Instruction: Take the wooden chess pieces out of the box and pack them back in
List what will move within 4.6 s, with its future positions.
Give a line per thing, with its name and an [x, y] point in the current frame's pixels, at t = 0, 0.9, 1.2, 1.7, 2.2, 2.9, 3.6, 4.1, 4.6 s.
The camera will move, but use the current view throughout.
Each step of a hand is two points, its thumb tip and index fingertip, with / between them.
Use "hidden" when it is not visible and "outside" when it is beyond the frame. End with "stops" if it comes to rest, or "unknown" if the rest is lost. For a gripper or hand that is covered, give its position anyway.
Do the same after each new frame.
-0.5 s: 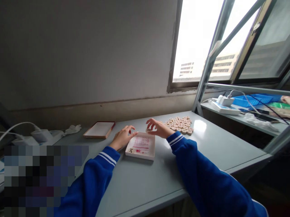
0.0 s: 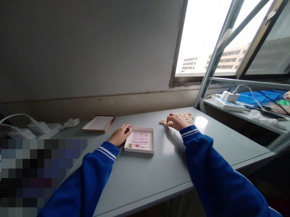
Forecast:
folded red-printed chessboard sheet: [140, 139] [140, 139] [140, 139] [137, 140] [154, 130] [179, 148] [144, 139] [142, 140] [140, 141]
round wooden chess piece: [130, 145] [156, 127] [170, 125] stops
left hand: [131, 130]/[133, 128] [131, 130]/[132, 129] [131, 130]/[132, 129] [130, 129]/[131, 129] [128, 129]/[130, 128] [123, 122]/[124, 115] [140, 141]/[141, 139] [142, 140]/[140, 140] [139, 140]/[137, 140]
right hand: [168, 124]/[167, 124] [155, 131]/[154, 128] [169, 126]/[168, 125] [137, 143]/[136, 135] [152, 130]/[152, 130] [182, 145]/[183, 143] [143, 133]/[141, 132] [142, 135]/[143, 135] [143, 135]/[142, 133]

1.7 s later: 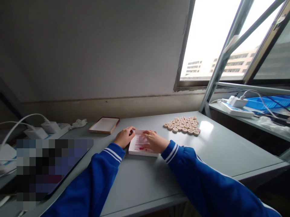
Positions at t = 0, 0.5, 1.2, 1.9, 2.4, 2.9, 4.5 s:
folded red-printed chessboard sheet: [142, 142] [159, 134] [185, 153] [149, 142] [147, 143] [144, 143] [147, 146]
round wooden chess piece: [165, 125] [165, 125] [165, 125] [165, 125] [165, 125] [165, 125] [149, 128]
left hand: [135, 132]/[136, 131] [134, 131]/[135, 130] [129, 124]/[130, 117] [145, 144]/[146, 142] [147, 143]/[144, 143] [144, 143]/[141, 142] [137, 131]/[137, 132]
right hand: [142, 146]/[141, 138] [157, 133]/[157, 133] [187, 150]/[188, 148] [147, 136]/[146, 135] [147, 138]/[148, 138] [148, 138]/[147, 136] [148, 129]/[147, 127]

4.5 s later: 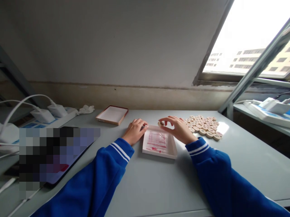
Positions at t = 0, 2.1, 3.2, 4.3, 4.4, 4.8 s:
round wooden chess piece: [162, 123] [149, 130] stops
round wooden chess piece: [186, 126] [186, 126] [169, 124] [156, 131] stops
round wooden chess piece: [192, 130] [192, 130] hidden [178, 126] [169, 129] [162, 132]
left hand: [148, 125]/[148, 126] [148, 128]/[143, 133] [148, 129]/[143, 136] stops
right hand: [161, 124]/[160, 121] [198, 161]/[183, 152] [170, 127]/[169, 124] [179, 129]/[178, 127] [171, 132]/[169, 129] [165, 133]/[165, 130]

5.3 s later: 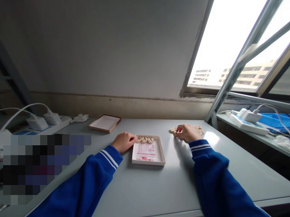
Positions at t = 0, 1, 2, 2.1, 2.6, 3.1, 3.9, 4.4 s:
round wooden chess piece: [176, 134] [157, 140] stops
round wooden chess piece: hidden hidden [173, 130] [173, 131] [140, 142] [140, 147] [139, 144] [140, 144]
round wooden chess piece: hidden hidden hidden hidden hidden hidden [170, 133] [146, 144]
left hand: [137, 137]/[134, 144] [137, 137]/[134, 144] [136, 138]/[134, 144] [136, 138]/[134, 144] [139, 136]/[132, 147] [144, 144]/[132, 148] [141, 140]/[133, 145] [143, 142]/[133, 147]
right hand: [176, 134]/[178, 132] [156, 142]/[155, 139] [171, 129]/[171, 128] [172, 131]/[171, 130] [144, 146]/[141, 141] [176, 131]/[177, 128] [169, 131]/[171, 131] [149, 147]/[148, 145]

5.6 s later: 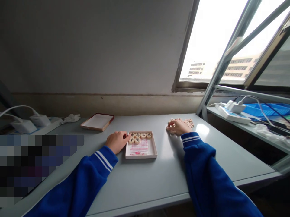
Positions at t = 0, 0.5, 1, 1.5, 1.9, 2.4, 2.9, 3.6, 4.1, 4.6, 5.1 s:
round wooden chess piece: [169, 128] [143, 140] stops
round wooden chess piece: hidden hidden hidden [174, 133] [149, 140] stops
round wooden chess piece: hidden hidden hidden hidden hidden hidden [182, 134] [127, 151] stops
round wooden chess piece: hidden hidden hidden hidden hidden hidden hidden [186, 137] [187, 136] [183, 144] [131, 151]
left hand: [131, 134]/[126, 141] [130, 134]/[126, 141] [132, 132]/[127, 141] [132, 133]/[127, 141] [134, 136]/[127, 141] [133, 137]/[127, 141] [133, 136]/[128, 140] [133, 138]/[128, 143] [138, 144]/[130, 141] stops
right hand: [167, 127]/[168, 128] [142, 142]/[142, 138] [170, 129]/[171, 129] [174, 133]/[175, 130] [151, 142]/[149, 138] [152, 136]/[153, 136] [183, 134]/[184, 134] [133, 149]/[133, 146] [188, 135]/[189, 133] [185, 141]/[187, 142] [141, 150]/[142, 148]

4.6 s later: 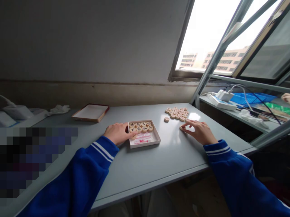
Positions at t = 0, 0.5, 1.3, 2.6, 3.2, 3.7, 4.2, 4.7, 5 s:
round wooden chess piece: [133, 136] [133, 136] [131, 134] [129, 136] [126, 133] stops
round wooden chess piece: [182, 128] [135, 136] [130, 132] stops
round wooden chess piece: hidden hidden [171, 115] [142, 133] [140, 132] stops
round wooden chess piece: hidden hidden hidden hidden [167, 112] [162, 113] [149, 131] stops
left hand: [138, 131]/[128, 130] [138, 130]/[129, 129] [139, 131]/[129, 129] [138, 129]/[129, 129] [132, 125]/[128, 131] [126, 122]/[124, 127] stops
right hand: [183, 127]/[184, 127] [142, 137]/[142, 135] [168, 115]/[170, 114] [147, 131]/[147, 133] [166, 111]/[167, 112] [159, 114]/[162, 114] [150, 134]/[148, 130] [156, 110]/[156, 111] [166, 110]/[166, 111]

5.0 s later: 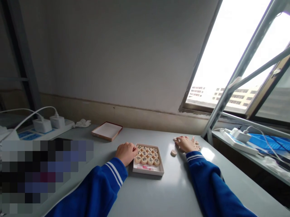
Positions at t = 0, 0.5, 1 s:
round wooden chess piece: [176, 140] [141, 156] [136, 164]
right hand: [176, 140]/[175, 141] [144, 157]/[143, 152] [138, 165]/[138, 160]

